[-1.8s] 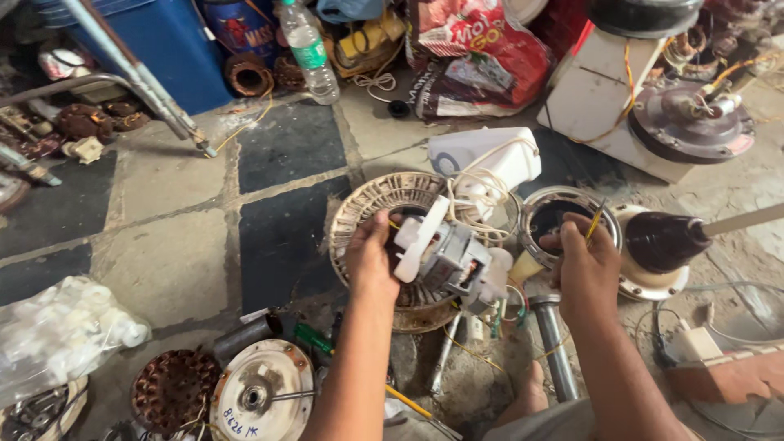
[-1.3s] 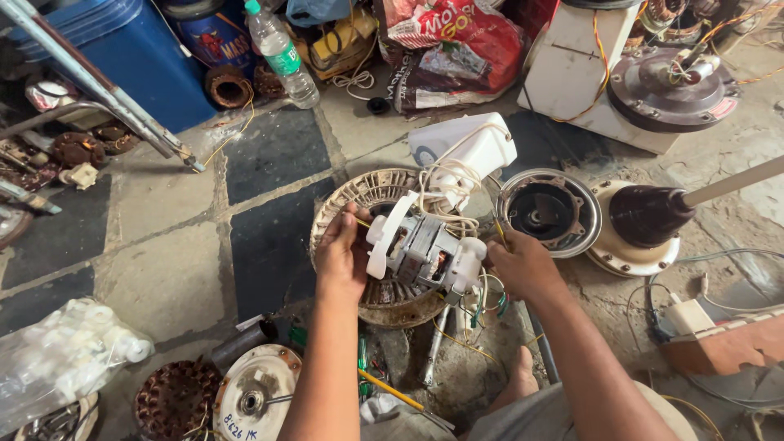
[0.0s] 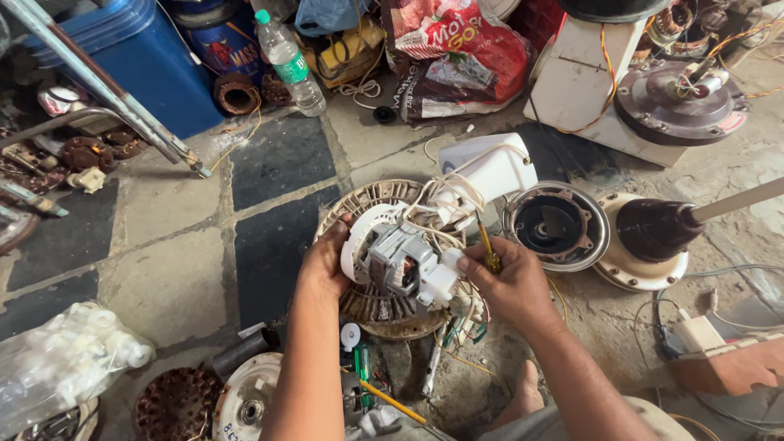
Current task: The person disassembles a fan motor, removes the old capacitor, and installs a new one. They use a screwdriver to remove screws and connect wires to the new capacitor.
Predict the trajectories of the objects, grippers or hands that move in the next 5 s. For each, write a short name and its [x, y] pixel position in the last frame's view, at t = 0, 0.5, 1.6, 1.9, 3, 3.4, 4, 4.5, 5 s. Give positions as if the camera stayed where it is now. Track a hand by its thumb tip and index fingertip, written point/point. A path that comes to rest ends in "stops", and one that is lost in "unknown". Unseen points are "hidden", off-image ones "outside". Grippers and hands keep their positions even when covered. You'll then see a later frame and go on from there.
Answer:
grey fan motor with white plastic mount: [398, 257] [394, 259] [384, 264] [363, 254] stops
yellow-handled screwdriver: [486, 245] [484, 245] [488, 257] [472, 267] [462, 261] [480, 279] [537, 337] [539, 242] [526, 243]
off-white plastic gearbox: hidden hidden hidden hidden hidden [465, 297] [466, 314] [504, 274] [495, 275]
left hand: [345, 216]/[352, 218] [341, 215]/[349, 213] [301, 218]/[324, 230] [315, 221]/[320, 235] [325, 239]/[312, 218] [431, 388]/[427, 367] [473, 341]/[444, 322] [471, 342]/[455, 340] [460, 304]/[432, 276]
right hand: [463, 264]/[467, 261] [454, 259]/[457, 255] [458, 267]/[455, 262] [457, 275]/[449, 257] [449, 279]/[459, 273] [476, 310]/[483, 265] [487, 313]/[485, 323] [519, 256]/[524, 269] [517, 237]/[509, 261]

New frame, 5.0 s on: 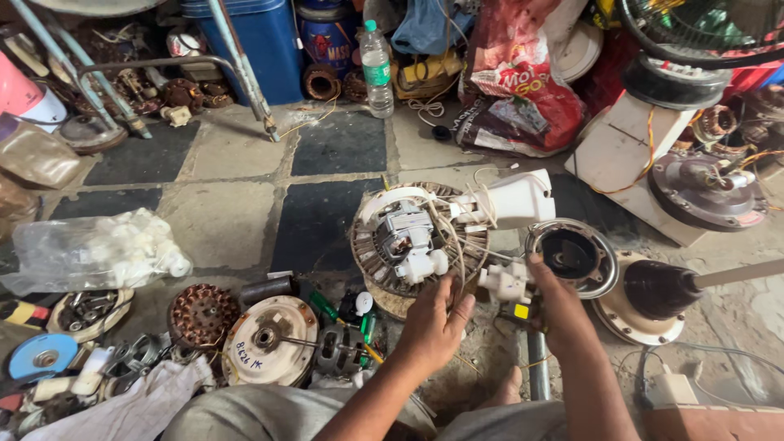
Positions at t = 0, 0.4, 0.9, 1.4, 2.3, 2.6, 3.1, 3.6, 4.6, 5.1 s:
yellow-handled screwdriver: [541, 266] [532, 265] [522, 263] [501, 291] [482, 274] [505, 264] [510, 285] [482, 284] [461, 256] [466, 255]
off-white plastic gearbox: [506, 285] [506, 283] [495, 275] [472, 260] [439, 277] [420, 279] [417, 292] [419, 274] [414, 280] [415, 281]
left hand: [471, 297]/[453, 268] [467, 294]/[457, 271] [483, 285]/[474, 283] [473, 322]/[473, 299] [463, 297]/[426, 267] [422, 270]/[415, 269] [401, 268]/[423, 276] [405, 243]/[424, 249] [412, 246]/[425, 259] [414, 245]/[424, 264]
right hand: [535, 257]/[522, 278] [533, 259]/[522, 278] [512, 260]/[505, 277] [505, 253]/[489, 265] [457, 277]/[461, 274] [489, 271]/[495, 269] [515, 288]/[497, 278] [456, 290]/[458, 275] [439, 261]/[433, 259] [442, 261]/[439, 256]

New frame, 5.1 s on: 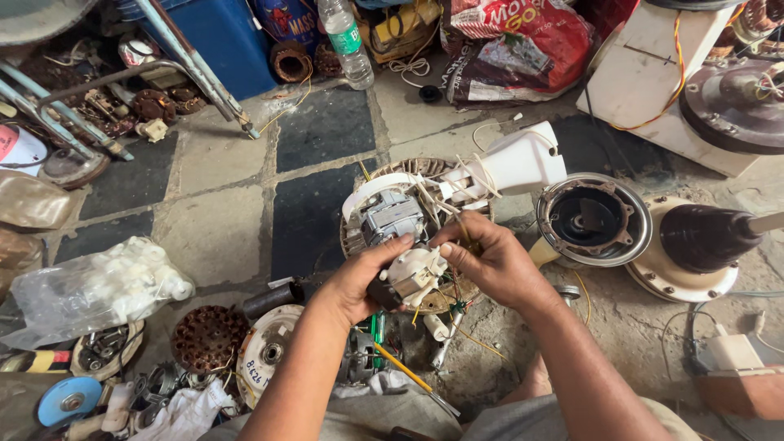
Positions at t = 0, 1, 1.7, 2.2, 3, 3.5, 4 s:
yellow-handled screwdriver: [467, 239] [450, 248] [452, 252] [455, 253] [469, 247] [473, 249] [471, 257]
off-white plastic gearbox: [414, 276] [399, 270] [402, 275] [406, 272] [417, 269] [420, 266] [427, 259]
left hand: [407, 237]/[423, 253] [410, 294]/[378, 253] [410, 296]/[389, 246] [411, 294]/[392, 245] [424, 285]/[403, 238] [417, 266]/[405, 246] [423, 264]/[412, 239]
right hand: [441, 250]/[437, 244] [426, 253]/[418, 240] [425, 269]/[425, 264] [428, 267]/[427, 262] [435, 256]/[444, 253] [436, 257]/[445, 258] [442, 253]/[452, 253]

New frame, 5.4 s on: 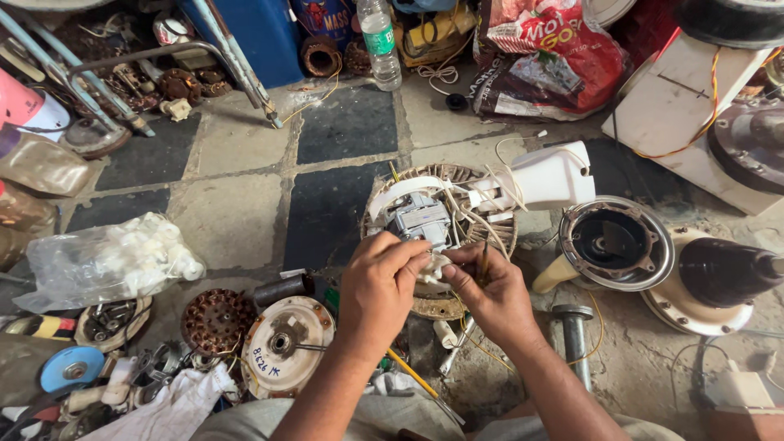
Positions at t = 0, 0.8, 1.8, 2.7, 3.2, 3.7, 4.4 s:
off-white plastic gearbox: [432, 268] [437, 273] [441, 273] [450, 274] [443, 271] [440, 273] [434, 266]
left hand: [423, 256]/[424, 245] [425, 254]/[424, 255] [441, 285]/[429, 238] [453, 282]/[439, 237] [460, 286]/[422, 234] [463, 286]/[416, 240] [459, 286]/[405, 238]
right hand: [449, 271]/[449, 261] [437, 266]/[435, 251] [454, 266]/[458, 256] [469, 267]/[466, 255] [465, 270]/[449, 247] [462, 266]/[444, 247] [460, 259]/[459, 242]

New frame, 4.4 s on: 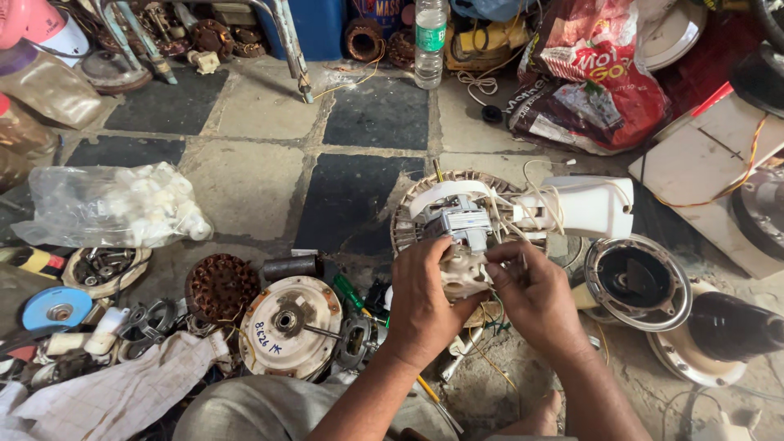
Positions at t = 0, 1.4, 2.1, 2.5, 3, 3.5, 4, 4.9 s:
off-white plastic gearbox: [464, 272] [445, 287] [449, 286] [448, 289] [446, 288] [439, 293] [441, 294] [454, 298]
left hand: [485, 297]/[447, 240] [457, 304]/[427, 273] [455, 298]/[442, 265] [451, 303]/[439, 276] [452, 304]/[428, 277] [424, 292]/[406, 270] [416, 287]/[407, 273] [451, 312]/[442, 268]
right hand: [489, 270]/[490, 253] [469, 284]/[467, 268] [463, 275]/[466, 271] [460, 275]/[462, 269] [449, 278]/[451, 272] [456, 276]/[454, 269] [457, 278]/[461, 271] [453, 285]/[452, 282]

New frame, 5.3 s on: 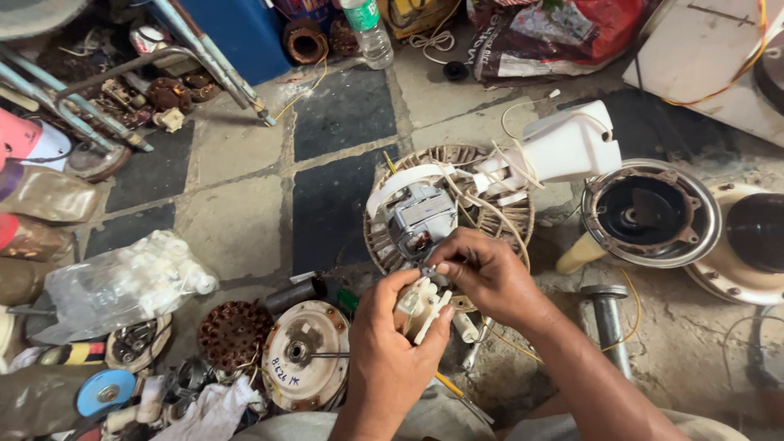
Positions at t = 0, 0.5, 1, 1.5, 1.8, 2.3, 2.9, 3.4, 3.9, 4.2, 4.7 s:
grey fan motor with white plastic mount: [421, 218] [421, 218] [421, 218] [421, 218] [421, 218] [421, 218] [425, 218] [427, 206] [418, 187] stops
yellow-handled screwdriver: hidden hidden [539, 249] [555, 241] [561, 240] [537, 253] [557, 240] [567, 238] [528, 261] [513, 271] hidden
off-white plastic gearbox: [420, 307] [416, 304] [456, 373] [517, 348] [524, 373] [501, 383] stops
small metal screw: [430, 269] [434, 270] [533, 186] [548, 184] [541, 186] hidden hidden hidden [526, 216] [480, 210] [493, 170]
left hand: [448, 312]/[413, 276] [440, 311]/[410, 276] [475, 389]/[455, 345] [527, 363]/[512, 329] [535, 377]/[521, 336] [407, 293]/[390, 274] [384, 205]/[381, 189] [374, 192]/[374, 183] [368, 192]/[375, 196] stops
right hand: [437, 271]/[434, 267] [441, 270]/[435, 266] [537, 190]/[529, 186] [572, 168]/[557, 176] [565, 171]/[557, 171] [535, 188]/[516, 205] [595, 173]/[557, 193] [607, 169]/[569, 187] [542, 189]/[513, 204] [492, 217]/[484, 202] [506, 175]/[495, 165]

